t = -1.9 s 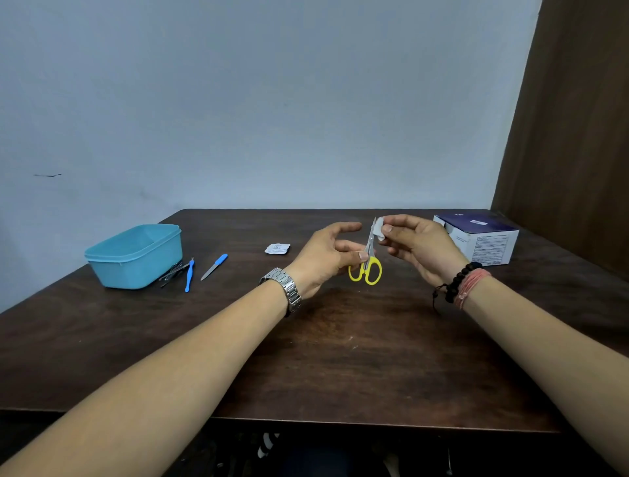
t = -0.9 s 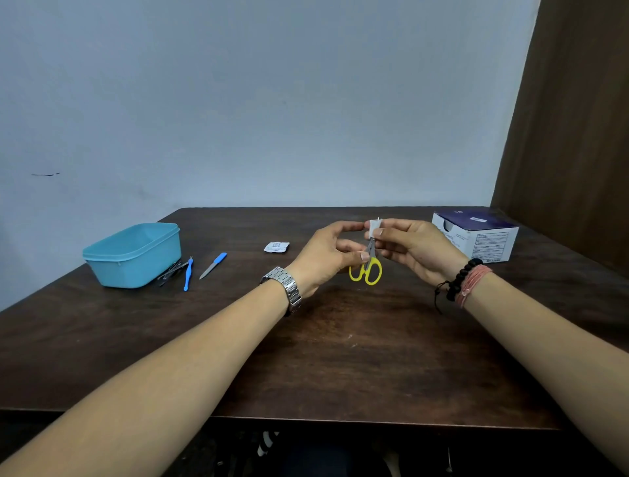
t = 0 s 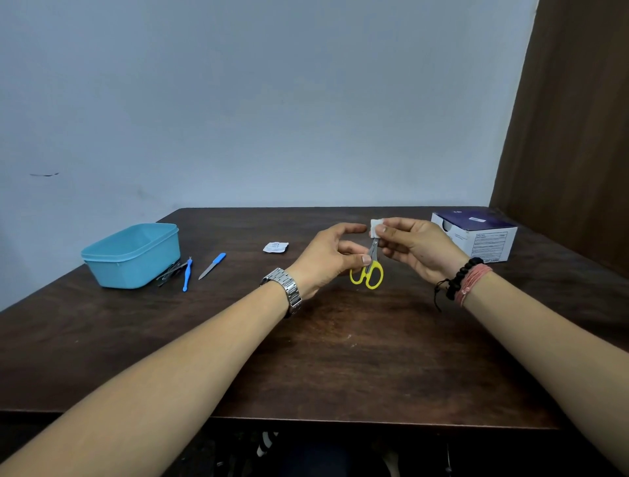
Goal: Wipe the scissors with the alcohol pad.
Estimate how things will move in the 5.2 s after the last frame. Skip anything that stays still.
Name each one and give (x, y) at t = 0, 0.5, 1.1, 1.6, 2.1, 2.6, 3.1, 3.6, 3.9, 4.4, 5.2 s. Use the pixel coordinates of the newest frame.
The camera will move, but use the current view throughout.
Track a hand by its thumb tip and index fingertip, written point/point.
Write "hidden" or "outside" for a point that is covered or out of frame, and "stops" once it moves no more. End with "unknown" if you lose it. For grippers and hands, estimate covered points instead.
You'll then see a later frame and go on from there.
small yellow-handled scissors: (371, 259) (364, 253) (362, 250) (364, 252) (362, 258) (355, 256) (355, 260) (357, 262) (348, 256) (342, 250) (357, 258)
white alcohol pad: (376, 227) (385, 222) (370, 237) (363, 241) (360, 246) (369, 233) (352, 255) (353, 255) (349, 265) (349, 264) (353, 252)
left hand: (370, 259)/(366, 231) (363, 255)/(365, 235) (361, 251)/(362, 232) (364, 252)/(363, 232) (356, 230)/(365, 230) (356, 228)/(356, 231) (348, 229)/(345, 237) (349, 233)/(346, 240) (337, 226)/(334, 235) (329, 224)/(327, 232) (345, 229)/(342, 235)
right hand: (377, 229)/(377, 224) (386, 222)/(388, 218) (370, 239)/(371, 236) (364, 244)/(360, 242) (361, 249)/(358, 250) (373, 234)/(372, 231) (352, 259)/(356, 257) (353, 257)/(357, 256) (349, 266)/(352, 265) (349, 267)/(354, 265) (355, 253)/(361, 253)

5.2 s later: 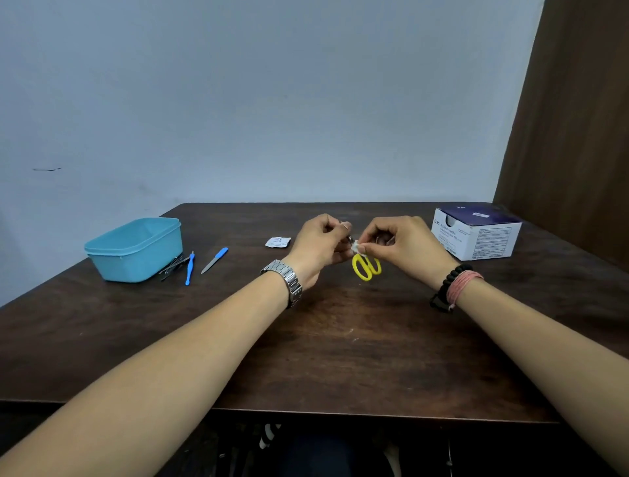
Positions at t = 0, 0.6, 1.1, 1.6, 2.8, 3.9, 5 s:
small yellow-handled scissors: (360, 253) (355, 246) (362, 253) (363, 254) (362, 254) (370, 252) (375, 244)
white alcohol pad: (356, 247) (363, 240) (359, 245) (359, 246) (356, 248) (363, 238) (378, 217)
left hand: (348, 224)/(344, 230) (342, 218)/(337, 226) (350, 224)/(347, 231) (352, 225)/(349, 233) (349, 225)/(345, 232) (359, 224)/(362, 223) (375, 250)/(375, 260)
right hand: (358, 248)/(363, 248) (361, 240)/(369, 242) (360, 246)/(364, 246) (358, 248)/(363, 247) (355, 250)/(360, 247) (363, 236)/(364, 235) (377, 216)/(372, 214)

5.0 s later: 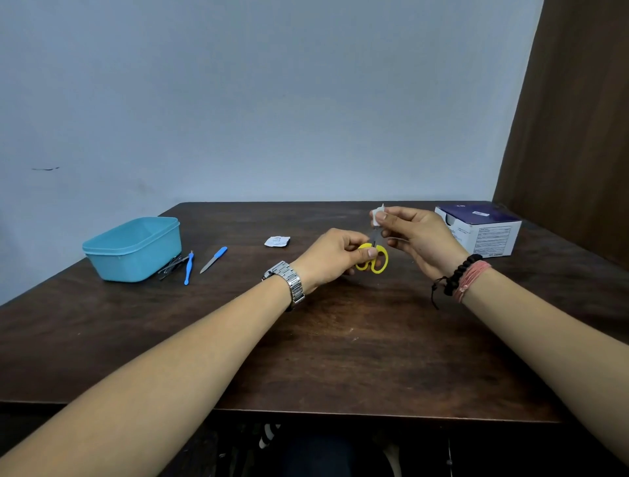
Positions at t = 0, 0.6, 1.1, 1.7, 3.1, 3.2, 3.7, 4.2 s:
white alcohol pad: (377, 215) (377, 213) (380, 212) (381, 214) (371, 225) (364, 233) (371, 230) (364, 241)
left hand: (375, 248)/(374, 259) (375, 253)/(366, 263) (376, 250)/(372, 262) (378, 253)/(374, 263) (369, 244)/(374, 249) (372, 248)/(378, 247) (372, 249)/(374, 238) (369, 245)/(370, 233)
right hand: (377, 215)/(371, 213) (378, 216)/(369, 211) (385, 204)/(372, 206) (384, 210)/(378, 209) (374, 225)/(371, 219) (365, 233)/(365, 229) (369, 230)/(374, 226) (364, 244)/(367, 238)

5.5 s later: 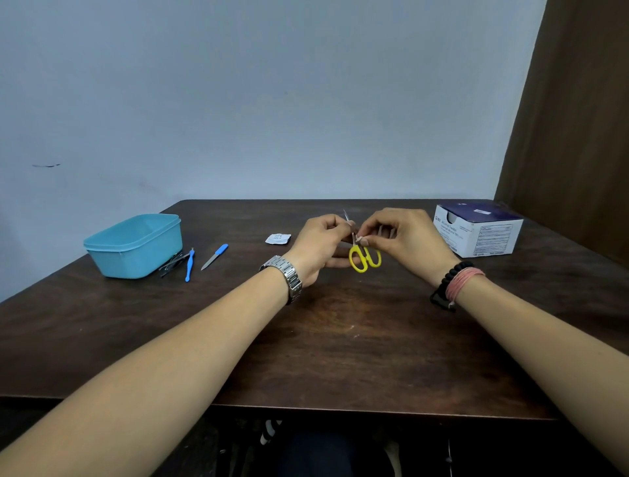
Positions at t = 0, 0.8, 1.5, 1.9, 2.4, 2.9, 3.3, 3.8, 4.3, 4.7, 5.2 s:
small yellow-handled scissors: (358, 244) (348, 232) (362, 245) (364, 247) (352, 233) (357, 234) (357, 241) (372, 242) stops
white alcohol pad: (360, 240) (364, 242) (360, 239) (358, 242) (357, 245) (367, 232) (360, 240) (368, 231) (371, 229) (394, 208) (377, 221)
left hand: (353, 223)/(354, 232) (343, 210)/(342, 213) (358, 219)/(350, 227) (357, 221)/(348, 229) (343, 212)/(333, 220) (349, 212)/(338, 222) (348, 214)/(342, 226) (372, 245)/(376, 226) (368, 248)/(373, 226) (369, 252)/(370, 224) (367, 248)/(365, 219)
right hand: (361, 242)/(361, 239) (365, 245)/(367, 241) (359, 239)/(359, 236) (358, 242)/(359, 240) (357, 248)/(357, 245) (369, 232)/(369, 230) (359, 241)/(360, 238) (368, 230)/(370, 228) (369, 228)/(374, 226) (393, 204)/(397, 203) (381, 221)/(378, 217)

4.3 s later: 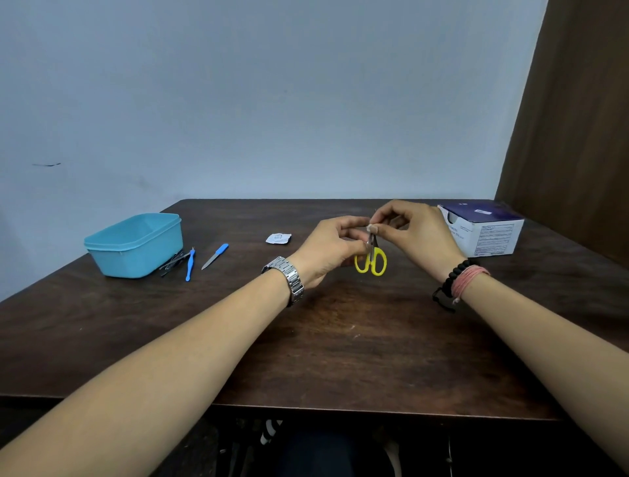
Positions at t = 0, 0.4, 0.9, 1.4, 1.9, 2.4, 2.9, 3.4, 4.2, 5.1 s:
small yellow-handled scissors: (372, 246) (374, 250) (374, 246) (376, 249) (377, 249) (379, 253) (372, 243) (372, 248) (359, 240) (208, 181)
white alcohol pad: (371, 229) (395, 208) (378, 221) (383, 218) (388, 214) (395, 208) (389, 210) (378, 220) (361, 236) (355, 233)
left hand: (369, 248)/(373, 225) (369, 252)/(371, 223) (368, 247)/(366, 219) (371, 250)/(369, 222) (371, 250)/(372, 223) (373, 254)/(375, 227) (366, 243)/(365, 222) (371, 246)/(373, 235) (357, 233)/(356, 220) (202, 177)/(205, 166)
right hand: (370, 227)/(374, 226) (394, 204)/(398, 203) (381, 221)/(379, 217) (384, 216)/(382, 214) (387, 211)/(386, 210) (395, 205)/(397, 202) (390, 209)/(391, 204) (378, 219)/(382, 216) (362, 242)/(364, 237) (350, 240)/(352, 230)

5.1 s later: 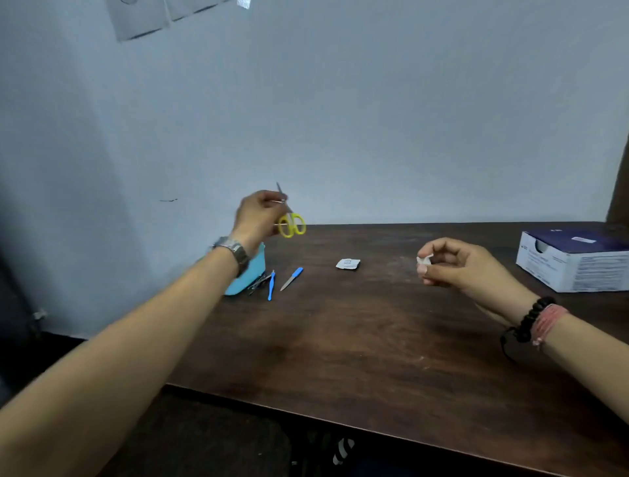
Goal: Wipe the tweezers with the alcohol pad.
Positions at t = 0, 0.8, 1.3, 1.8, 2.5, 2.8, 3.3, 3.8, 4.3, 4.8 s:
white alcohol pad: (424, 263) (425, 267) (425, 268) (426, 266) (447, 256) (444, 256) (439, 242) (445, 249) stops
metal tweezers: (261, 280) (261, 280) (265, 274) (269, 267) (422, 247) (424, 258) (421, 258) (428, 264) (428, 267) (426, 269)
left hand: (283, 211)/(286, 202) (243, 240)/(245, 237) (253, 268)/(257, 264) (260, 254)/(263, 248) (399, 250)/(406, 248) (404, 264)/(410, 262) (403, 266)/(410, 264) (416, 267)/(422, 273) (419, 274)/(424, 284) (414, 269)/(420, 286)
right hand: (418, 269)/(420, 259) (427, 265)/(414, 262) (427, 266)/(415, 263) (428, 264)/(418, 258) (445, 257)/(448, 254) (445, 258)/(444, 254) (445, 253)/(439, 241) (441, 252)/(441, 251) (439, 253)/(436, 250) (437, 255)/(434, 254)

